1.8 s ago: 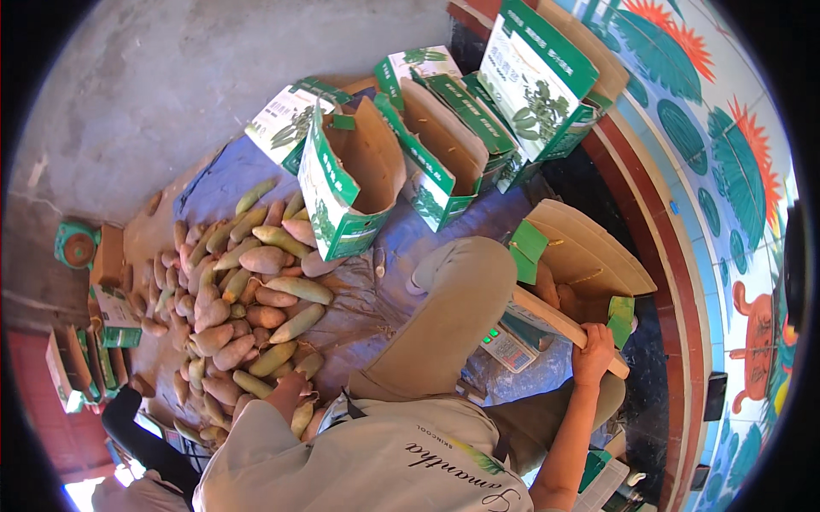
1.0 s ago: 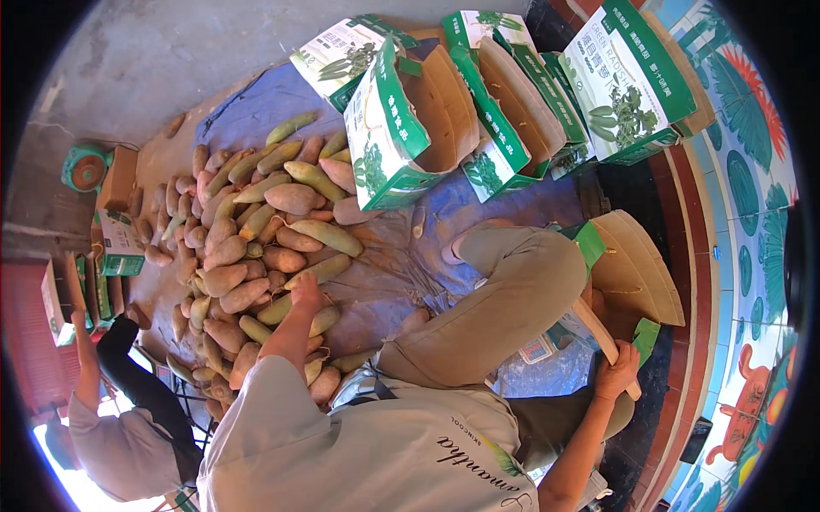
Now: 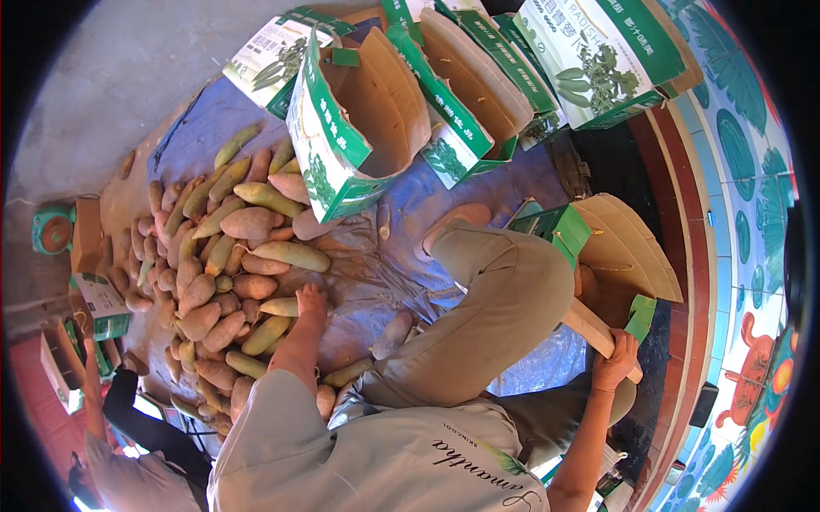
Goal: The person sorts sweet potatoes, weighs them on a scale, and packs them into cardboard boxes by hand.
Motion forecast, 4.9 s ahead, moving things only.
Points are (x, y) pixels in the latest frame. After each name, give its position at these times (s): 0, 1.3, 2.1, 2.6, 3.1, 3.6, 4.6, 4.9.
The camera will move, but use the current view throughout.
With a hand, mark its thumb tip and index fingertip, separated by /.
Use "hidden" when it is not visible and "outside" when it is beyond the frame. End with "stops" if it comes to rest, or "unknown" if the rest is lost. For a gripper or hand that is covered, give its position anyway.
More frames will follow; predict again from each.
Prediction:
tapered greenish sweet potato: (290, 307) (385, 210) (598, 269) hidden hidden hidden (575, 303) (575, 303)
left hand: (321, 304)/(324, 293) (368, 219)/(355, 177) (605, 259)/(606, 227) (611, 244)/(629, 221) (371, 219)/(372, 214) (360, 279)/(363, 274) (358, 331)/(362, 323) (390, 329)/(395, 321)
right hand: (611, 338)/(616, 332) (594, 336)/(604, 329) (584, 331)/(594, 327) (588, 333)/(594, 330) (586, 335)/(594, 331) (590, 342)/(599, 335) (596, 346)/(609, 334) (595, 342)/(610, 333)

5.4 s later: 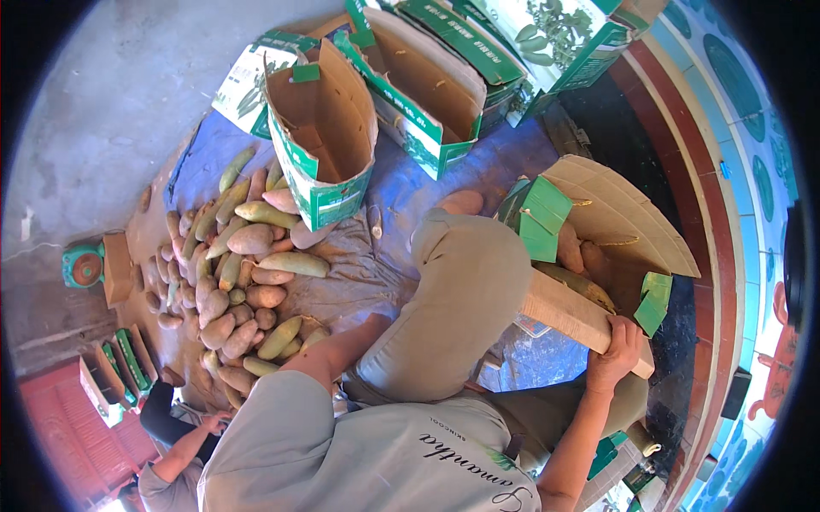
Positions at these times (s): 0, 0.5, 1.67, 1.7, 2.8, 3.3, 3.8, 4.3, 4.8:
brown sweet potato: (386, 314) (349, 249) (553, 268) (553, 269) hidden hidden hidden hidden hidden
left hand: (404, 325)/(405, 308) (346, 276)/(334, 251) (565, 253)/(596, 231) (566, 250)/(596, 229) (99, 260)/(132, 202) (285, 149)/(337, 116) (398, 193)/(409, 201) (381, 299)/(383, 275) (376, 304)/(377, 290)
right hand: (604, 330)/(615, 318) (600, 330)/(609, 319) (587, 321)/(599, 314) (587, 322)/(599, 315) (602, 326)/(609, 314) (606, 325)/(613, 314) stops

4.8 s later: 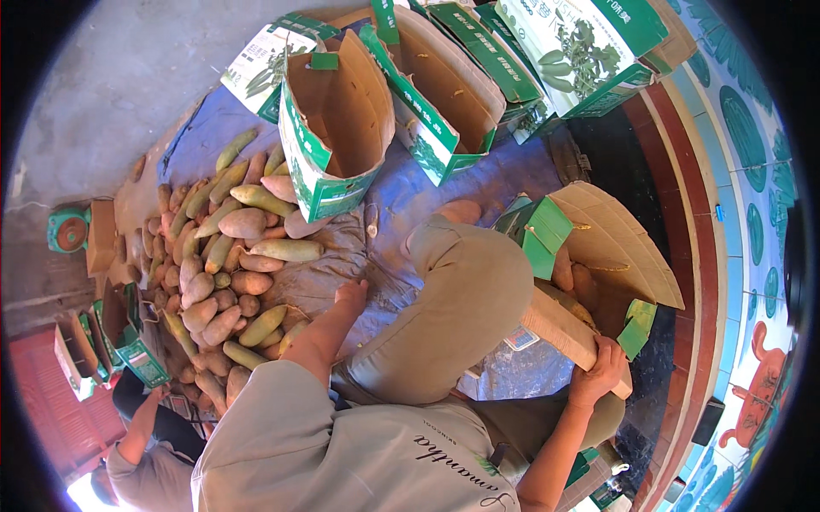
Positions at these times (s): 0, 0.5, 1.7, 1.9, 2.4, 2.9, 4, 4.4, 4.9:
green-and-white cardboard box: (333, 125) (333, 125) (333, 125) (333, 125) (337, 121) (311, 122) (329, 159) (361, 136) (380, 124)
small rounded brown sweet potato: (357, 292) (350, 266) (586, 294) stops
left hand: (362, 302)/(364, 288) (357, 281)/(344, 257) (427, 186)/(427, 163) (377, 207)/(370, 186) (346, 156)/(300, 137) (287, 135)/(277, 134) (286, 187)/(287, 188) (326, 152)/(326, 150) (376, 167)/(357, 153)

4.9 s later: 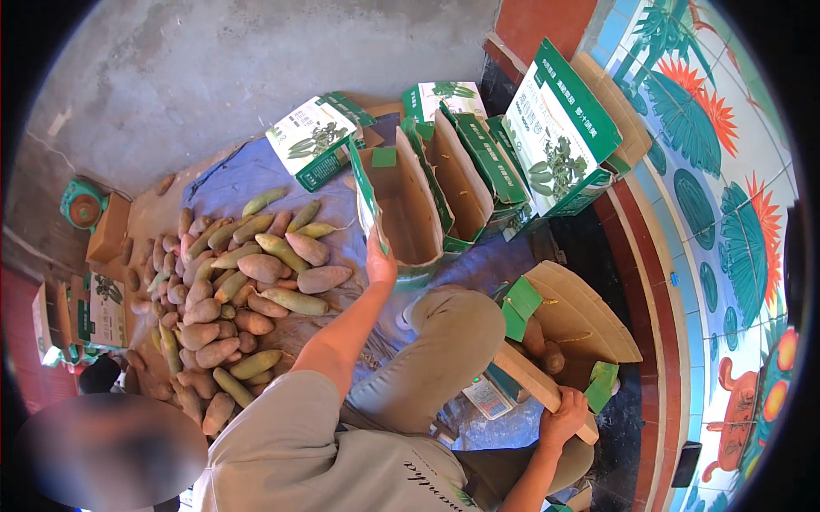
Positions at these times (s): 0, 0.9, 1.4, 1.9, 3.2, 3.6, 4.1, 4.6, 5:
long greenish sweet potato: (293, 301) (293, 301) (293, 301) (293, 301) (293, 301) (295, 293) (292, 298) (316, 303) (356, 304)
left hand: (388, 243)/(374, 229) (403, 253)/(394, 247) (400, 265)/(376, 252) (359, 314)/(355, 316) (323, 327)/(326, 311) (322, 321)/(328, 311) (316, 326)/(318, 319) (332, 326)/(339, 317) (351, 325)/(354, 301)

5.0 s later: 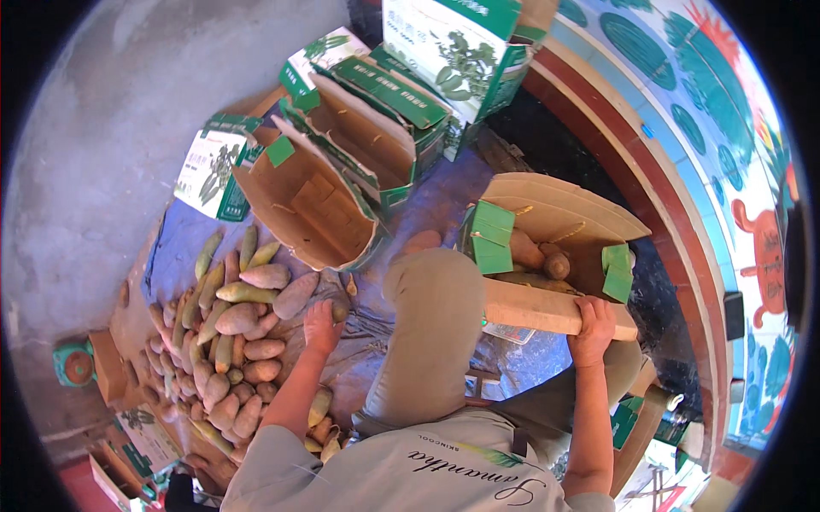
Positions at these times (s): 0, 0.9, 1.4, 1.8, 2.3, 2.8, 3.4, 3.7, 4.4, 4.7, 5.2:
cardboard box with green tabs: (556, 256) (540, 246) (536, 239) (534, 236) (534, 237) (539, 238) (563, 251) stops
long greenish sweet potato: (332, 311) (320, 318) (327, 245) (522, 223) (542, 247) stops
left hand: (345, 326)/(334, 302) (332, 324)/(314, 305) (271, 277)/(244, 255) (473, 213)/(459, 188) (501, 208)/(496, 188) (331, 235)/(329, 223) (319, 319)/(316, 317) (331, 332)/(326, 330) (335, 337)/(332, 333) (333, 340)/(328, 337) (330, 344)/(326, 344)
right hand: (578, 315)/(583, 301) (565, 321)/(574, 306) (560, 321)/(573, 306) (556, 322)/(571, 307) (557, 321)/(571, 306) (567, 320)/(577, 307) (594, 349)/(605, 334) outside unknown

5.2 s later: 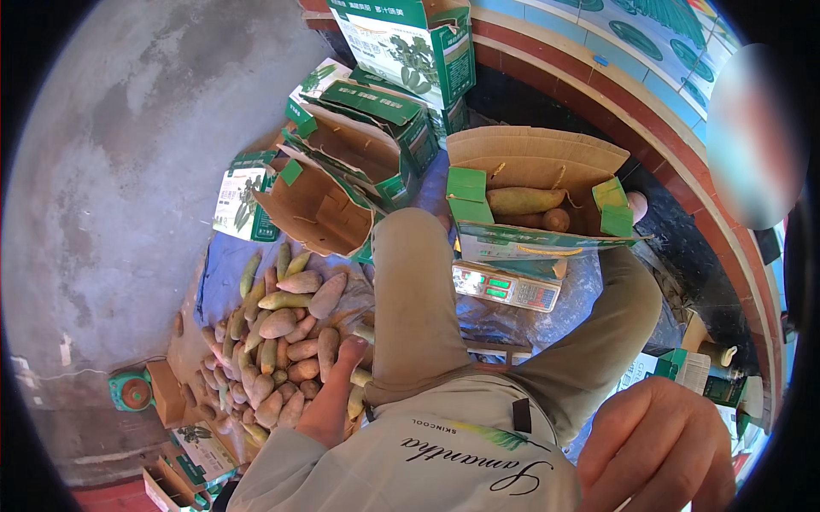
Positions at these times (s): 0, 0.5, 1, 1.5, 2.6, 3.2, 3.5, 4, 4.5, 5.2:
left hand: (370, 339)/(367, 340) (374, 340)/(371, 340) (377, 342)/(370, 335) (388, 346)/(377, 327) (391, 365)/(370, 351) (395, 342)/(378, 336) (400, 338)/(381, 327) (390, 335)/(381, 331) (373, 333)/(358, 340) (370, 353)/(367, 350)
right hand: (669, 499)/outside (663, 454)/(643, 459) (582, 260)/(587, 236) (591, 258)/(593, 242) (594, 256)/(595, 243) (589, 255)/(593, 242) (585, 255)/(589, 239) (580, 256)/(586, 235) (597, 250)/(608, 231) (599, 251)/(611, 232)

